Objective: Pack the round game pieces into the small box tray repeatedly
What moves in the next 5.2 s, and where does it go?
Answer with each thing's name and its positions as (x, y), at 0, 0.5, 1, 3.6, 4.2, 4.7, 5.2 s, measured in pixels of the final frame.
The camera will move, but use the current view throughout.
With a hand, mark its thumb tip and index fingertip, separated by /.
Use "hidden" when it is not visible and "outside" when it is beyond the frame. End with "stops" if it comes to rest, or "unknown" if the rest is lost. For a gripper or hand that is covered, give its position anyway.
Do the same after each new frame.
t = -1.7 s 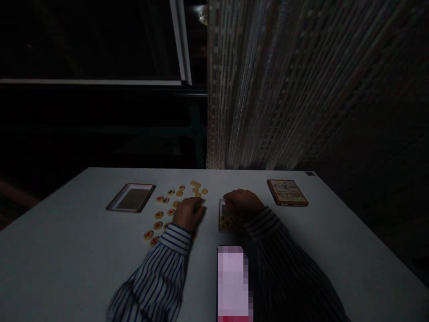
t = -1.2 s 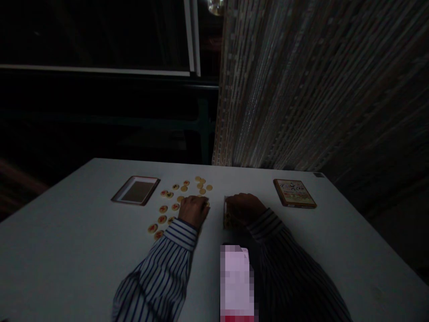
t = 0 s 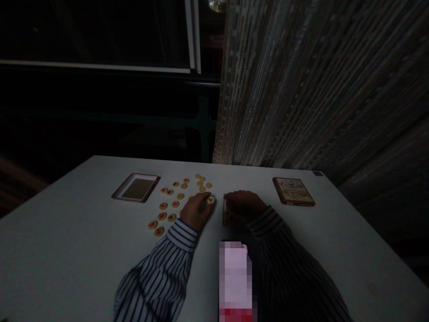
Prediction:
round wooden chess piece: (210, 199) (219, 203) (220, 204) hidden hidden hidden hidden
left hand: (211, 204)/(211, 194) (219, 208)/(219, 198) (220, 209)/(219, 198) (227, 211)/(228, 208) (226, 211)/(227, 207) (226, 210)/(226, 208) (222, 213)/(223, 208)
right hand: (229, 203)/(225, 198) (225, 201)/(222, 200) (226, 201)/(222, 199) (231, 214)/(231, 211) stops

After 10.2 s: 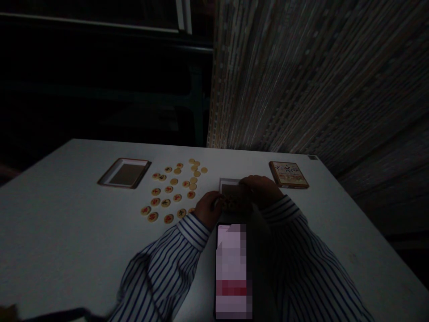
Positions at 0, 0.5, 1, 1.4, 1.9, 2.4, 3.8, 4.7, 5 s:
left hand: (219, 202)/(223, 196) (220, 202)/(223, 195) (221, 212)/(226, 202) (196, 212)/(199, 201) (179, 214)/(180, 205) (181, 217)/(183, 206) (178, 212)/(175, 201) (181, 212)/(177, 203) (181, 212)/(179, 203)
right hand: (245, 189)/(241, 185) (247, 183)/(243, 182) (246, 184)/(243, 184) (238, 187)/(238, 188) (219, 201)/(219, 199) (198, 211)/(198, 201) (199, 212)/(197, 204) (202, 211)/(200, 202) (202, 211)/(200, 201)

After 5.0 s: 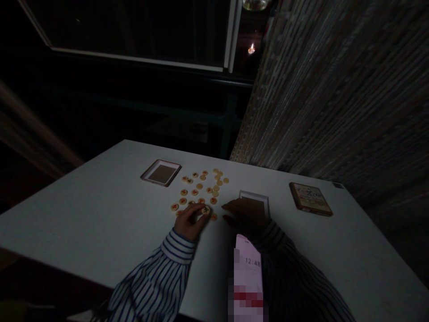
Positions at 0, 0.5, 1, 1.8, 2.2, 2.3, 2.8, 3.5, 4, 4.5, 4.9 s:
round wooden chess piece: (205, 210) (208, 212) (214, 210) (239, 201) (252, 200) (255, 201) (247, 211) (254, 207) (251, 203) (253, 206) hidden
left hand: (207, 214)/(205, 206) (210, 215)/(207, 207) (215, 214)/(212, 205) (240, 206)/(238, 197) (252, 204)/(250, 196) (254, 206)/(253, 198) (253, 212)/(253, 204) (252, 211)/(251, 204) (250, 207)/(248, 202) (250, 207)/(248, 204) (240, 203)/(240, 199)
right hand: (225, 217)/(223, 208) (238, 213)/(234, 203) (245, 213)/(241, 202) (257, 207)/(253, 199) (264, 203)/(260, 197) (264, 204)/(260, 199) (258, 210)/(255, 206) (257, 206)/(255, 205) (252, 210)/(250, 202) (253, 209)/(252, 206) (270, 212)/(267, 204)

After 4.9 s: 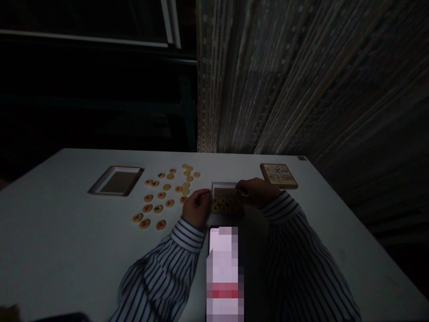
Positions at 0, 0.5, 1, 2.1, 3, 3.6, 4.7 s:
right hand: (240, 198)/(238, 191) (242, 200)/(239, 194) (239, 203)/(237, 197) (239, 203)/(238, 199) (242, 202)/(237, 200) (242, 202)/(239, 196) (243, 206)/(243, 207)

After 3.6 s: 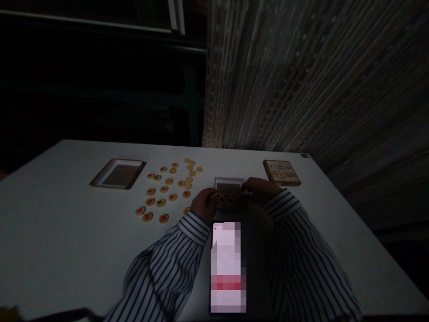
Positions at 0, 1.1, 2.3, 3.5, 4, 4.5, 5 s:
left hand: (214, 198)/(217, 191) (215, 198)/(217, 192) (215, 198)/(217, 193) (215, 199)/(217, 194) (214, 199)/(216, 194) (210, 197)/(213, 190) (181, 192)/(183, 185)
right hand: (245, 198)/(242, 192) (246, 202)/(246, 203) (247, 199)/(248, 200) (248, 201)/(245, 192) (246, 199)/(242, 191) (251, 195)/(248, 186) (235, 190)/(232, 186)

